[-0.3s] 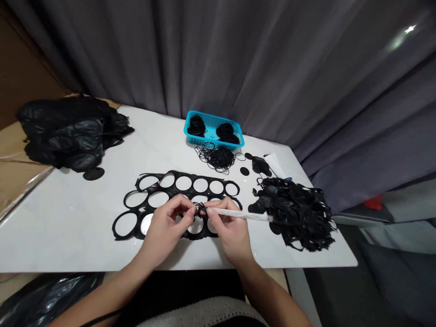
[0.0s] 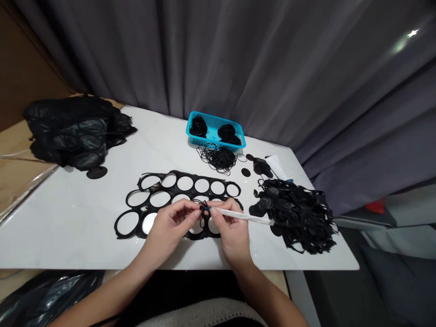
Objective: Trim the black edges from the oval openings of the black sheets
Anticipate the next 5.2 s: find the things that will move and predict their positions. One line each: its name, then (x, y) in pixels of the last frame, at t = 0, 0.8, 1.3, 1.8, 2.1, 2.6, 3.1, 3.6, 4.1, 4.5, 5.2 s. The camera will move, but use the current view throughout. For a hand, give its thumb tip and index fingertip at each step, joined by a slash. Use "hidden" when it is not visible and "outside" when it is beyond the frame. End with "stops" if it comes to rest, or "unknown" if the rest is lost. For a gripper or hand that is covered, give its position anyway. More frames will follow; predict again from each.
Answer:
white craft knife: (240, 215) (229, 211) (231, 210) (235, 220) (234, 225) (233, 227) (223, 242) (235, 230) (237, 232) (237, 227) (240, 168)
thin black rubber ring: (202, 214) (195, 213) (196, 212) (196, 215) (194, 215) (194, 216) (193, 215) (185, 216) (186, 216) (185, 215) (83, 188)
black edge trimming strand: hidden hidden hidden hidden hidden hidden hidden (200, 204) (199, 208) (199, 208) (216, 174)
left hand: (202, 211)/(201, 212) (190, 207)/(195, 209) (189, 211)/(199, 198) (193, 211)/(195, 194) (192, 210)/(194, 190) (192, 210)/(191, 184) (192, 211)/(190, 184) (193, 210)/(181, 178) (198, 212)/(188, 186) (198, 213)/(188, 187) (90, 177)/(76, 155)
right hand: (211, 209)/(214, 216) (206, 211)/(211, 218) (207, 209)/(210, 214) (206, 212)/(206, 220) (203, 214)/(204, 220) (203, 214)/(203, 222) (202, 220)/(196, 225) (211, 210)/(208, 216) (208, 214)/(206, 219) (209, 213)/(207, 216) (218, 168)/(222, 174)

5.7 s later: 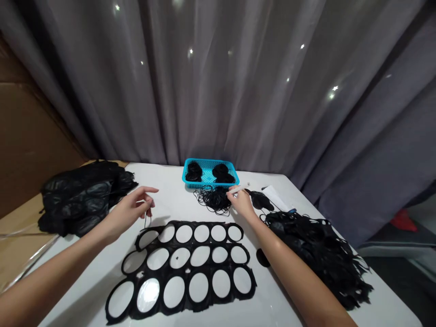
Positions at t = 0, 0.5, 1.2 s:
white craft knife: (238, 191) (249, 219) (267, 210)
left hand: (160, 199)/(159, 193) (216, 163)/(213, 162) (239, 176)/(236, 171)
right hand: (228, 193)/(229, 194) (234, 211)/(235, 218) (251, 204)/(251, 209)

